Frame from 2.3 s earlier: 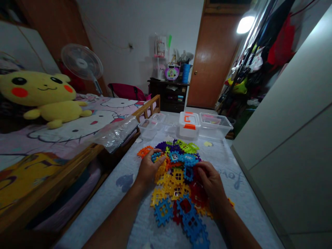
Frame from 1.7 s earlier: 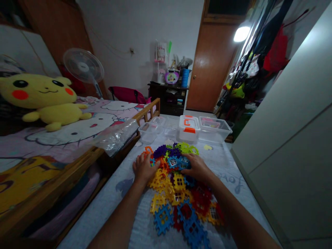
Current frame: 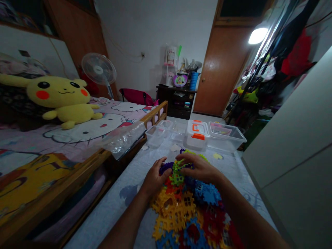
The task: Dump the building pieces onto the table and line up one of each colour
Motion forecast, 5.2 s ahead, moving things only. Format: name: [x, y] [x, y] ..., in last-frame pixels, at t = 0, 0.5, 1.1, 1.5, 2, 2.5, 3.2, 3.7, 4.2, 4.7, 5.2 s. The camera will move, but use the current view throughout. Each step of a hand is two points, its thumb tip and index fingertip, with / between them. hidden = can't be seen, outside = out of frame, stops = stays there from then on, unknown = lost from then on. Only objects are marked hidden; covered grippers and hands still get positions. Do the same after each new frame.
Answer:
pile of colourful building pieces: [186, 199] [187, 200] [187, 207] [192, 209] [189, 206] [188, 206] [187, 206] [183, 212] [183, 205] [186, 197] [184, 202]
left hand: [170, 168]/[167, 158] [179, 200]/[176, 165] [177, 181]/[176, 163] [170, 171]/[171, 166] [178, 198]/[174, 162] [185, 200]/[179, 161] [173, 170]/[171, 160] unknown

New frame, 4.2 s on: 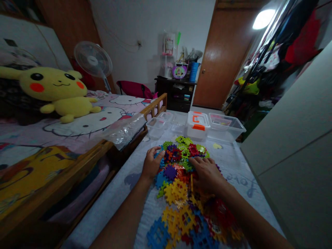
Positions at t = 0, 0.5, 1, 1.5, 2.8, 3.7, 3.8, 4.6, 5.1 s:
pile of colourful building pieces: [184, 190] [187, 183] [185, 187] [191, 196] [187, 195] [190, 201] [191, 204] [191, 198] [189, 188]
left hand: [163, 151]/[161, 148] [170, 158]/[167, 152] [169, 155]/[165, 149] [173, 162]/[168, 149] [162, 153]/[163, 151] [170, 157]/[170, 158] [169, 156]/[169, 156] outside/[180, 206] [169, 219]/[178, 192]
right hand: [194, 179]/[188, 162] [182, 148]/[185, 138] [176, 159]/[171, 151] [197, 188]/[189, 162] [181, 152]/[185, 149] [198, 171]/[200, 170] [204, 173]/[207, 175] [212, 241]/[200, 203] [200, 210]/[194, 200]

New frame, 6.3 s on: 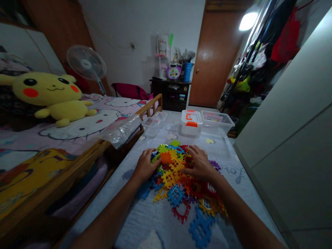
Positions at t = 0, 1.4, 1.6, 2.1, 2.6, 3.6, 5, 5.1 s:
pile of colourful building pieces: [182, 183] [183, 183] [184, 184] [183, 185] [177, 189] [173, 192] [176, 194] [175, 194]
left hand: [160, 158]/[158, 150] [171, 149]/[170, 148] [178, 144]/[178, 143] [180, 153]/[182, 154] [164, 156]/[164, 150] [156, 154]/[157, 151] [150, 153]/[153, 153] [150, 153]/[153, 153]
right hand: [182, 171]/[183, 149] [199, 172]/[196, 160] [205, 164]/[202, 158] [189, 149]/[187, 147] [186, 165]/[181, 164] [172, 158]/[168, 149] [179, 188]/[176, 168] [175, 188]/[172, 169]

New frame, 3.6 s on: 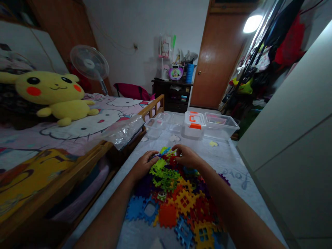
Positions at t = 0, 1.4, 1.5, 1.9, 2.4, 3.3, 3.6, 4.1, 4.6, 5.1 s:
pile of colourful building pieces: [176, 197] [180, 200] [179, 200] [180, 201] [179, 199] [185, 194] [184, 193] [185, 189] [178, 190] [177, 190]
left hand: [159, 157]/[160, 154] [154, 156]/[156, 156] [154, 156]/[156, 156] [154, 156]/[156, 156] [154, 156]/[156, 156] [180, 248]/[186, 192] [184, 241]/[189, 202] [177, 220]/[183, 191] [159, 155]/[158, 154] [154, 154]/[156, 153]
right hand: [176, 161]/[171, 152] [184, 193]/[180, 172] [180, 194]/[176, 173] [186, 179]/[183, 170] [183, 183]/[178, 174] outside/[194, 205] [197, 223]/[193, 195] outside/[195, 203] [199, 195]/[199, 177] [195, 183]/[194, 170]

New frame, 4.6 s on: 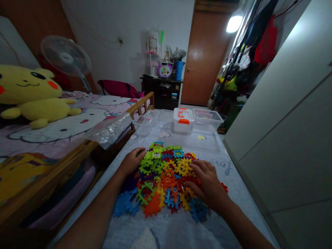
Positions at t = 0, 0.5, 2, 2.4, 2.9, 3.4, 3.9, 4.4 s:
right hand: [187, 184]/[186, 168] [183, 173]/[182, 161] [216, 156]/[213, 148] [217, 156]/[213, 148] [219, 156]/[217, 145] [219, 157]/[215, 143] [217, 157]/[212, 147] [219, 158]/[213, 148]

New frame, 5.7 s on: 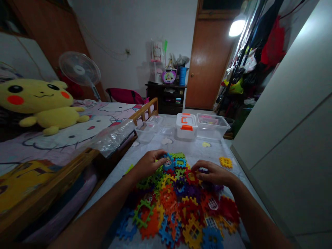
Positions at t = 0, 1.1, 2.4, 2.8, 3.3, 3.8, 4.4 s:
blue square building piece: [180, 163] [179, 165] [171, 166] [208, 158] [211, 158] stops
left hand: [168, 159]/[170, 159] [140, 159]/[143, 157] stops
right hand: [196, 176]/[192, 173] [185, 171]/[180, 164] [174, 173]/[167, 157] [210, 162]/[205, 151] [212, 164]/[207, 151] [218, 157]/[214, 147] [224, 162]/[220, 149]

